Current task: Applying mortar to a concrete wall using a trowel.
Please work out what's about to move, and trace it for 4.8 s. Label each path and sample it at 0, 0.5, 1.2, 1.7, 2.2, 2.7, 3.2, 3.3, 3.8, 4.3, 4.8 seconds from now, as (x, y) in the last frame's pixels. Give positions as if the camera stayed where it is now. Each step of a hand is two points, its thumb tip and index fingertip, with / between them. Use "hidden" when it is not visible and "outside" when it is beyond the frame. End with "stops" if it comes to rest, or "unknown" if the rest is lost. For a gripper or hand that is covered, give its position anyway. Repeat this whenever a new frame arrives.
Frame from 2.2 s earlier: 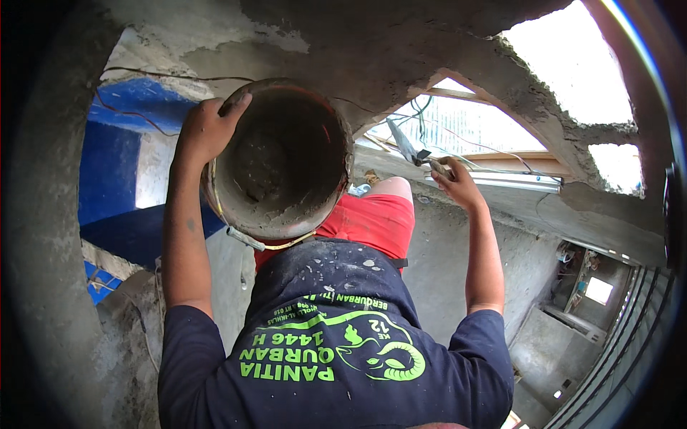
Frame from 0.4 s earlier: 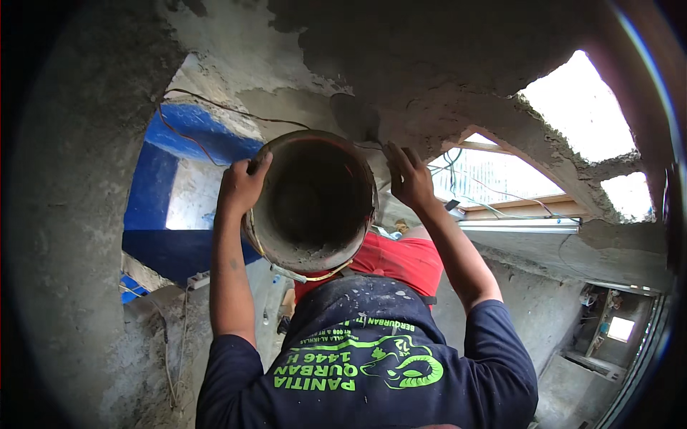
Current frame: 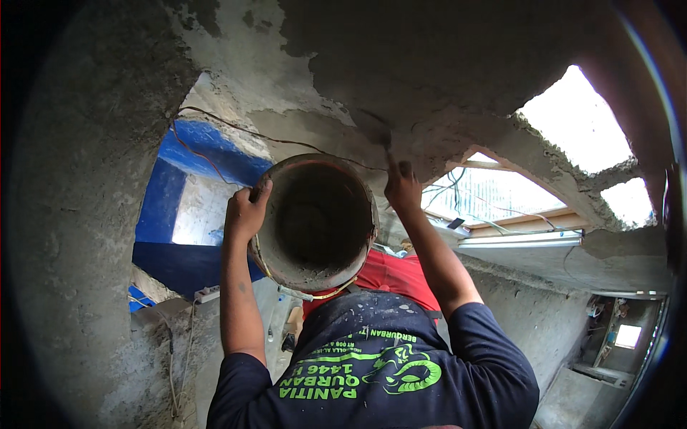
round mortar bucket with wire handle: (315, 222) (317, 222) (325, 218) (334, 219) (335, 219) (342, 221) (344, 226) (344, 224) (329, 221) (312, 223) (314, 221)
pointed metal trowel: (380, 135) (376, 145) (421, 214) (393, 214) (422, 226) (441, 191) (424, 239) (435, 249) (400, 173) (378, 131) (376, 125)
left hand: (272, 183)/(258, 202) (275, 180)/(263, 198) (294, 169)/(275, 185) (317, 165)/(297, 174) (320, 171)/(300, 173) (326, 169)/(301, 178) (336, 167)/(313, 170) (336, 165)/(314, 169) (302, 174)/(286, 186) (266, 190)/(255, 205) (272, 184)/(259, 202)
right hand: (395, 176)/(389, 153) (394, 174)/(388, 154) (432, 233)/(416, 236) (426, 226)/(417, 223) (447, 232)/(446, 227) (468, 211)/(465, 191) (465, 232)/(456, 226) (466, 235)/(458, 233) (432, 213)/(426, 190) (398, 170)/(391, 151) (398, 165)/(393, 146)

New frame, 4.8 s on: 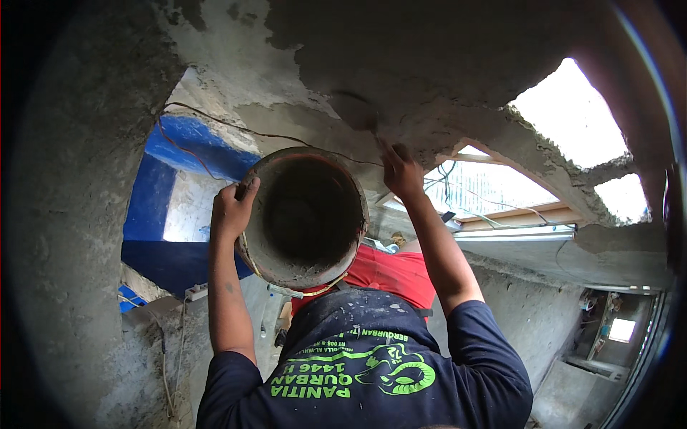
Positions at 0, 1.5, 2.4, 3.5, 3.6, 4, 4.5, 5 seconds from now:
round mortar bucket with wire handle: (302, 218) (335, 224) (341, 226) (321, 221) (314, 218) (295, 218) stops
pointed metal trowel: (365, 120) (345, 241) (357, 249) (377, 231) (397, 214) (392, 163) (368, 149) (379, 154)
left hand: (259, 181)/(246, 199) (317, 163)/(305, 166) (338, 162)/(314, 175) (287, 155)/(276, 175) (268, 158)/(260, 179) (230, 177)/(236, 204) (229, 181)/(236, 206) (236, 178)/(238, 202)
right hand: (387, 161)/(382, 141) (373, 241)/(377, 240) (397, 240)/(393, 249) (418, 247)/(397, 256) (426, 242)/(399, 242) (405, 199)/(384, 188) (377, 179)/(384, 168) (388, 181)/(389, 166)

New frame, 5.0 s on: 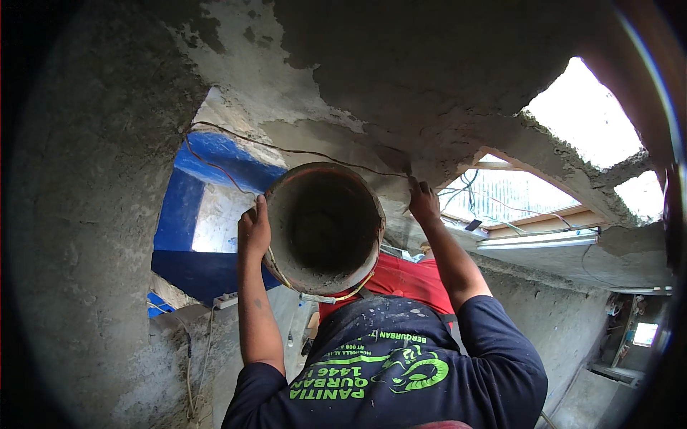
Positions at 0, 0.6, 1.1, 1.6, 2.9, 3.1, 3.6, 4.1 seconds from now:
round mortar bucket with wire handle: (322, 228) (323, 229) (326, 230) (328, 229) (342, 228) (354, 228) (362, 236) (363, 236)
pointed metal trowel: (401, 164) (379, 156) (389, 154) (379, 154) (439, 218) (402, 227) (366, 241) (382, 249)
left hand: (262, 193)/(264, 215) (264, 193)/(266, 216) (266, 192)/(267, 213) (268, 190)/(269, 207) (311, 175)/(295, 194) (333, 173)/(312, 184) (358, 181)/(333, 187) (358, 174)/(331, 188)
right hand: (411, 190)/(411, 175) (399, 185)/(390, 162) (407, 188)/(398, 160) (397, 181)/(385, 153) (458, 234)/(437, 240) (436, 246)/(434, 229) (391, 241)/(390, 239) (413, 243)/(415, 251)

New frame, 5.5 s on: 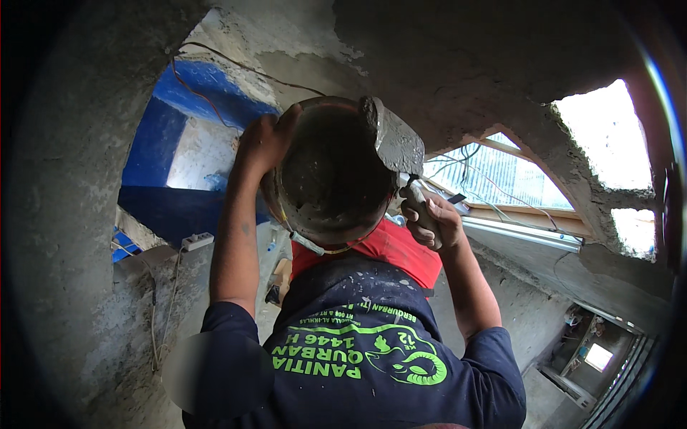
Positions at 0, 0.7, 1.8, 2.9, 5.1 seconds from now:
round mortar bucket with wire handle: (330, 172) (321, 171) (303, 175) (309, 173) (296, 179)
pointed metal trowel: (403, 161) (387, 176) (390, 103) (372, 82) (369, 79)
left hand: (299, 108)/(278, 133) (283, 110)/(268, 134) (237, 146)/(239, 167) (248, 138)/(246, 164) (234, 152)/(234, 172)
right hand: (437, 202)/(405, 199) (405, 212)/(407, 190) (400, 128)/(400, 126) (378, 110)/(380, 100) (381, 107)/(382, 92)

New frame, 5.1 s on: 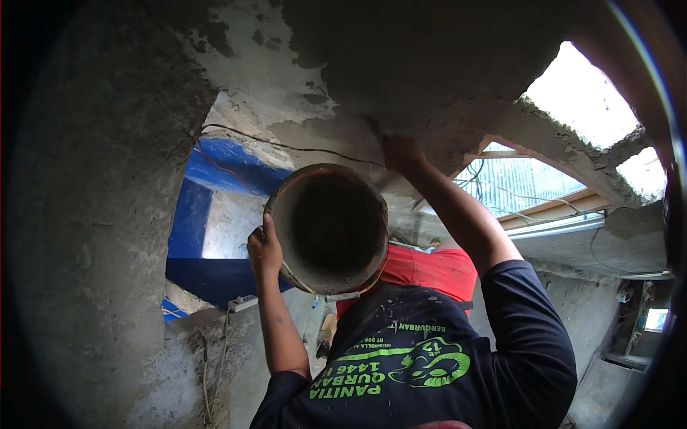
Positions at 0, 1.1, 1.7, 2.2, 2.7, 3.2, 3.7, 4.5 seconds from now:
round mortar bucket with wire handle: (326, 230) (328, 228) (328, 226) (333, 227) (343, 223) (361, 218) (371, 221) (379, 226)
pointed metal trowel: (371, 128) (390, 152) (423, 160) (413, 163) (454, 215) (439, 221) (411, 223) (389, 227)
left hand: (267, 214)/(270, 232) (272, 209)/(269, 220) (273, 203)/(272, 226) (279, 202)/(274, 220) (295, 191)/(286, 213) (326, 171)/(312, 187) (351, 171)/(328, 186) (360, 175)/(343, 188)
right hand: (388, 150)/(385, 137) (403, 170)/(397, 153) (439, 180)/(439, 166) (423, 182)/(424, 177) (469, 231)/(456, 235) (453, 235)/(440, 246) (443, 228)/(443, 213) (419, 232)/(420, 228)

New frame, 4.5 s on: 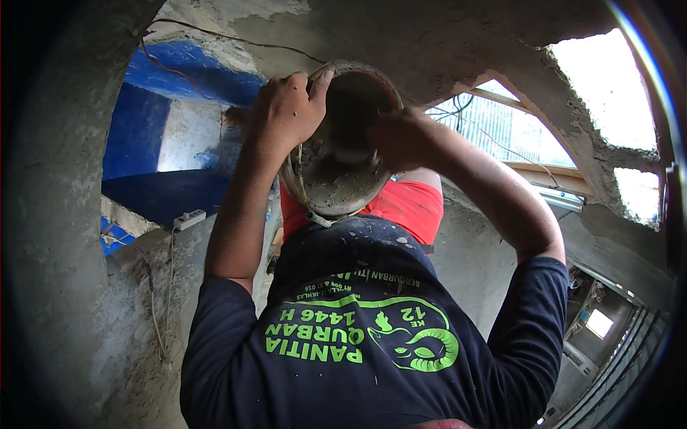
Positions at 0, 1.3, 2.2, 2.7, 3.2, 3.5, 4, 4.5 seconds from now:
round mortar bucket with wire handle: (342, 139) (335, 137) (297, 130) (298, 130) (300, 131) (304, 130) (306, 131) (299, 132)
pointed metal trowel: (353, 143) (361, 163) (389, 44) (393, 47) (401, 54) (419, 78) (370, 48) (416, 59)
left hand: (327, 75)/(303, 90) (298, 68)/(282, 99) (221, 93)/(228, 112) (222, 94)/(230, 114) (227, 92)/(232, 114) (231, 90)/(235, 113) (237, 88)/(239, 111) (229, 94)/(233, 119)
right hand: (389, 154)/(391, 150) (400, 167)/(381, 180) (402, 84)/(403, 62) (410, 87)/(408, 66) (421, 91)/(414, 68) (431, 107)/(427, 84) (397, 79)/(379, 49) (433, 90)/(428, 70)

